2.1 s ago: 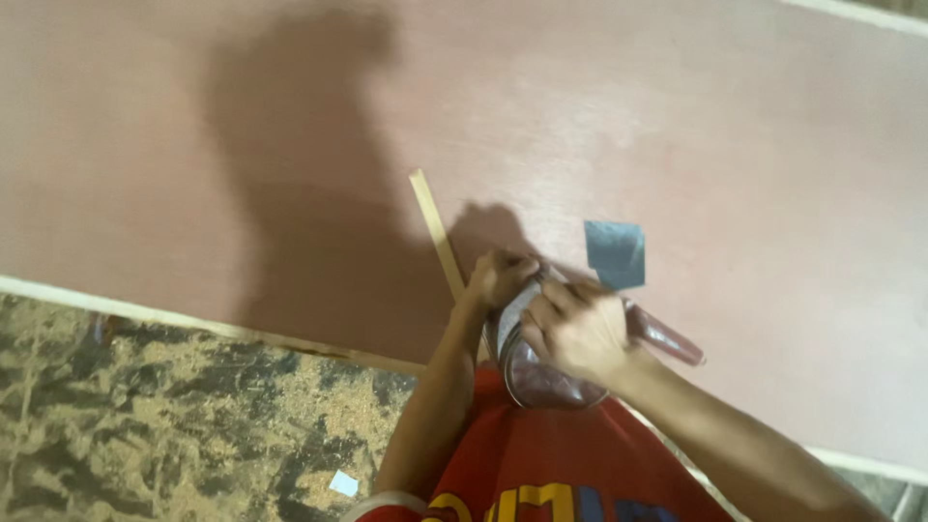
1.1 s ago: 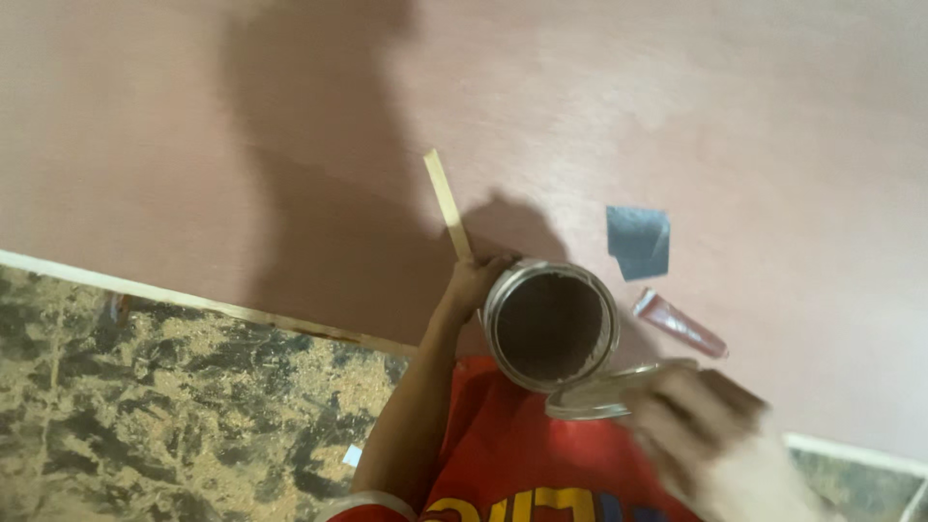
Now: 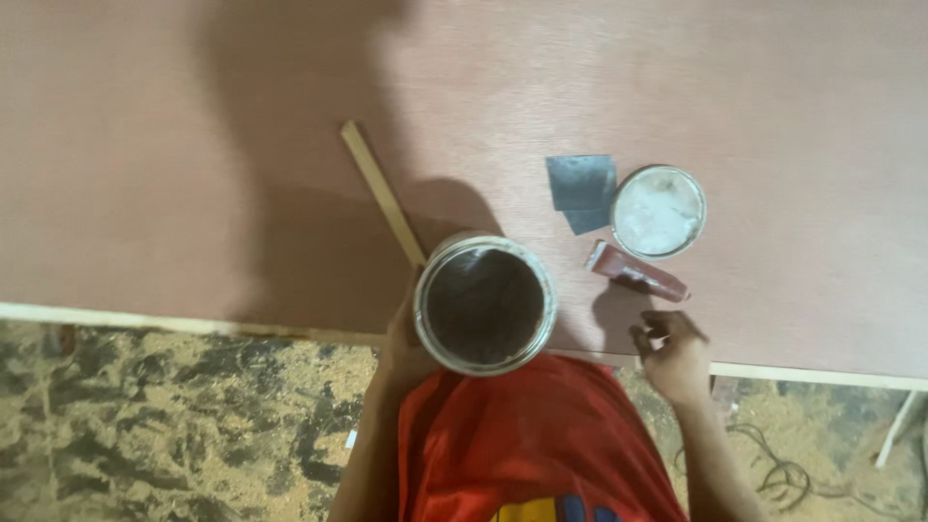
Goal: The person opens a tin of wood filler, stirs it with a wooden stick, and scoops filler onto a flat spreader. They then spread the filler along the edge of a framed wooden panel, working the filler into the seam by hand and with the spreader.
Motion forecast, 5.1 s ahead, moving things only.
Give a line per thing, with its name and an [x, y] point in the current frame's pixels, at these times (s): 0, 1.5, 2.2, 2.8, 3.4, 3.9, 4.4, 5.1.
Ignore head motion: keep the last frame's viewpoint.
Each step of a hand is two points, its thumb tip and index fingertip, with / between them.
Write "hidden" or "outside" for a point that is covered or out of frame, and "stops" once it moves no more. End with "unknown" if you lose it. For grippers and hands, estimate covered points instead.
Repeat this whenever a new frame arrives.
wood filler tin: [483, 302] [503, 279] [467, 261] [457, 251] stops
large flat metal spreader: [581, 183] [561, 212] [532, 321] [532, 319] [520, 312] [516, 315] [514, 317] [434, 344]
small flat metal spreader: [587, 220] hidden hidden hidden [529, 338] [549, 341] [591, 338] [558, 294]
left hand: [482, 349]/[422, 251] [513, 332]/[463, 251] [461, 309]/[430, 253] [526, 364]/[508, 302] [532, 335]/[520, 293] [531, 346]/[520, 308] [541, 346]/[504, 289] [434, 353]/[430, 320]
right hand: [632, 318]/[642, 304] [544, 231]/[596, 150] [529, 385]/[532, 322] [518, 356]/[575, 319] [516, 345]/[529, 314] [543, 349]/[558, 323] [598, 335]/[613, 324] [567, 318]/[576, 297]

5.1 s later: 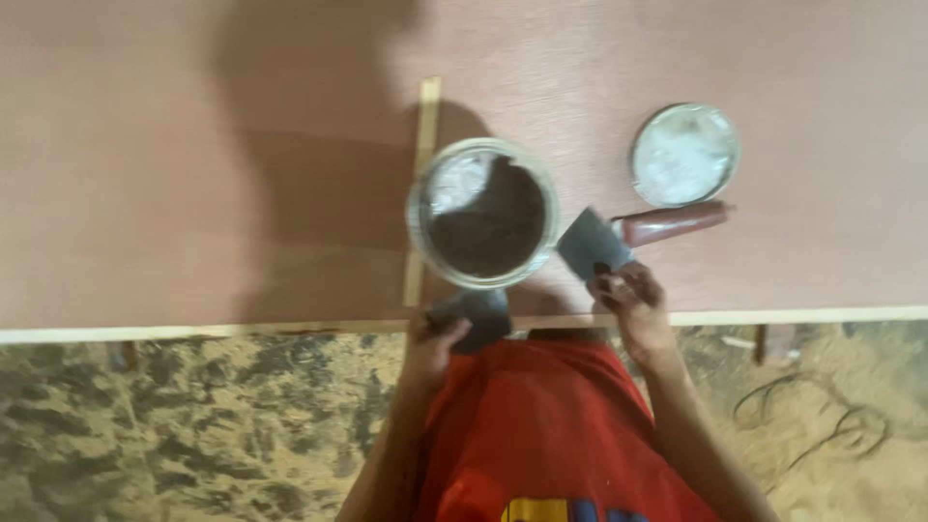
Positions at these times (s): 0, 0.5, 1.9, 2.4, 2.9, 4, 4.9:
wood filler tin: [483, 213] [483, 213] [476, 202] [467, 187] [469, 183] [503, 220] [508, 240]
wooden stirring stick: [419, 191] [391, 187] hidden [503, 169] [496, 181] [536, 247] [570, 268]
large flat metal spreader: [473, 318] [204, 237] [421, 96] [446, 61] [476, 54] [583, 140] [588, 180]
small flat metal spreader: [593, 246] hidden hidden hidden [571, 237] stops
left hand: [473, 321]/[464, 289] [209, 237]/[206, 194] [417, 115]/[430, 102] [444, 69]/[456, 54] [473, 60]/[478, 57] [560, 152]/[558, 149] [558, 199]/[529, 208]
right hand: [606, 267]/[613, 245] [352, 242]/[392, 229] [526, 218]/[558, 221] [551, 190]/[556, 170] [561, 174]/[531, 152] [622, 291]/[606, 272] [641, 323]/[652, 335]

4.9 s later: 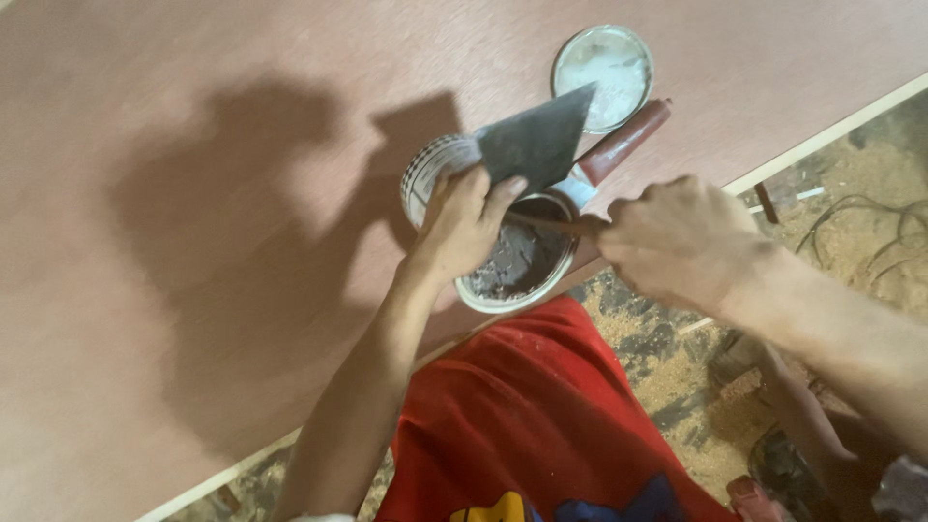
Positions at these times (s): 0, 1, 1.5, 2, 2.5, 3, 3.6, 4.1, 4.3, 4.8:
wood filler tin: [496, 232] [473, 249] [380, 217] stops
wooden stirring stick: [566, 226] [509, 272] [532, 260] [477, 241] [498, 229] [477, 246] [498, 259] [477, 242] [491, 260] [564, 239]
large flat metal spreader: [534, 141] [423, 155] [286, 125] [252, 225] [278, 230] [289, 221] [312, 221] [322, 239] [324, 240] [348, 225]
left hand: [517, 172]/[497, 195] [422, 191]/[420, 167] [294, 144]/[297, 115] [222, 242]/[220, 249] [246, 233]/[240, 208] [256, 228]/[255, 202] [275, 225]/[287, 189] [276, 245]/[311, 196] [285, 251]/[307, 210] [315, 232]/[346, 213]
right hand: [654, 241]/[671, 246] [561, 290]/[542, 275] [636, 315]/[626, 301] [561, 310]/[535, 270] [577, 293]/[563, 257] [560, 312]/[544, 276] [577, 325]/[562, 286] [563, 319]/[546, 274] [590, 339]/[569, 289] [694, 324]/[675, 275]

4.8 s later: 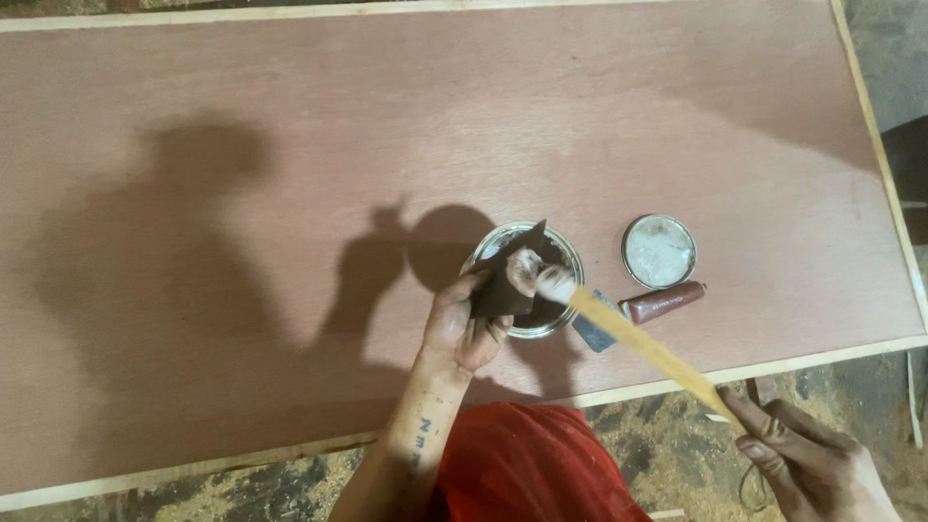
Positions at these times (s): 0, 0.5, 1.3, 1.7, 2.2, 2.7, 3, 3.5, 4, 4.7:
wooden stirring stick: [644, 347] [624, 350] [605, 322] [622, 337] [613, 319] [634, 312] [594, 331] [606, 283] [630, 225] [630, 225]
large flat metal spreader: [506, 274] [511, 277] [511, 267] [511, 268] [514, 274] [515, 274] [497, 268] [426, 283] [372, 299] [476, 280]
left hand: [480, 269]/[508, 265] [482, 273]/[506, 265] [483, 261]/[511, 254] [486, 263]/[516, 258] [499, 266]/[525, 261] [498, 267]/[522, 263] [475, 261]/[510, 249] [405, 286]/[423, 265] [358, 294]/[382, 275] [455, 285]/[451, 259]
right hand: [741, 438]/[728, 397] [707, 433]/[700, 387] [693, 396]/[674, 378] [740, 412]/[716, 398] [729, 404]/[708, 389] [727, 409]/[719, 388] [698, 416]/[680, 398] [611, 288]/[595, 292] [750, 251]/[784, 237] [627, 245]/[658, 188]

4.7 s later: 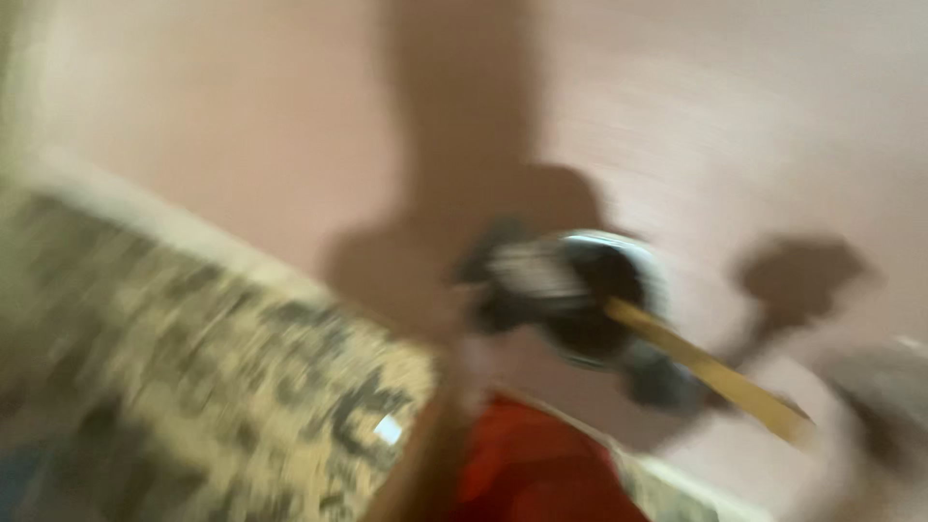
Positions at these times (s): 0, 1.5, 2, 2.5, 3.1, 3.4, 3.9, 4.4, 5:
large flat metal spreader: [515, 278] [527, 181] [508, 267] [548, 268] [565, 279] [567, 278] [568, 288] stops
small flat metal spreader: [660, 380] [660, 380] [660, 380] [660, 380] [660, 380] [660, 380] [660, 380] [670, 401] [662, 392]
red hardener tube: [731, 397] [731, 397] [749, 379] [746, 380] [691, 359] [686, 353] [655, 372] [746, 415] [650, 413]
left hand: [476, 280]/[494, 247] [503, 189]/[513, 171] [524, 280]/[518, 274] [556, 280]/[581, 304] [579, 301]/[569, 326] [579, 297]/[560, 313] [619, 391]/[604, 370] [655, 406]/[673, 361] [663, 408]/[674, 367]
right hand: [716, 335]/[814, 294] [726, 397]/[712, 390] [776, 344]/[785, 364] [769, 357]/[824, 393] [660, 378]/[662, 319] [656, 381]/[650, 323] [644, 401]/[658, 341] [761, 407]/[782, 393] [669, 412]/[687, 391]

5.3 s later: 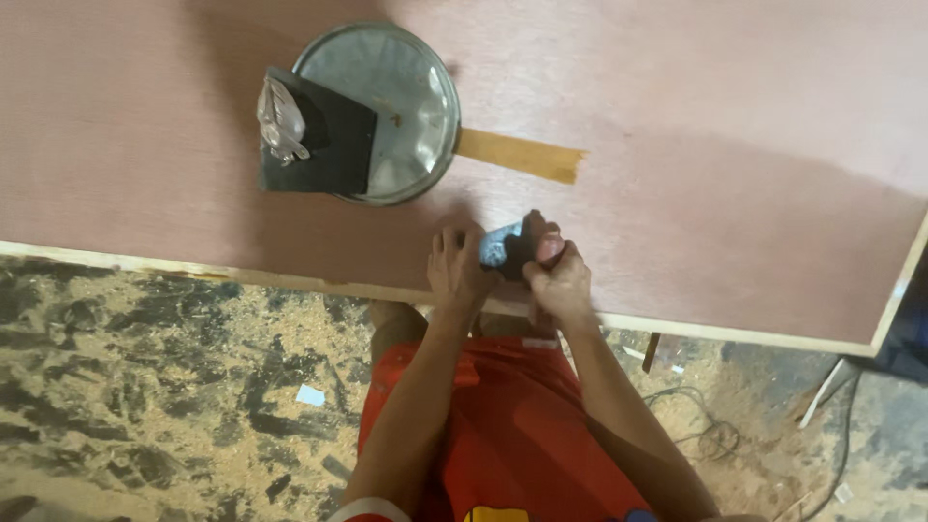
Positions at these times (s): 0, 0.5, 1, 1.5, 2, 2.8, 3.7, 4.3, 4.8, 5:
small flat metal spreader: [506, 248] [501, 245] [450, 289] [402, 344] [364, 478] [180, 479] [150, 501] [322, 410] [234, 480] outside
red hardener tube: [545, 287] [558, 269] [518, 269] [397, 358] [306, 342] [276, 311] [204, 352] [199, 367] [173, 407] [162, 414]
left hand: [505, 267]/[489, 219] [506, 270]/[487, 214] [433, 282]/[444, 260] [392, 339]/[410, 335] [307, 358]/[305, 321] [253, 344]/[257, 338] [155, 380]/[192, 359] [226, 374]/[242, 346] [196, 400]/[220, 384] [188, 406]/[209, 397]
right hand: [524, 257]/[550, 236] [531, 249]/[532, 217] [508, 228]/[510, 221] [438, 351]/[452, 336] [427, 430]/[407, 421] [266, 362]/[267, 357] [254, 379]/[252, 352] [385, 393]/[400, 358] [349, 429]/[368, 399] [289, 469]/[313, 431]

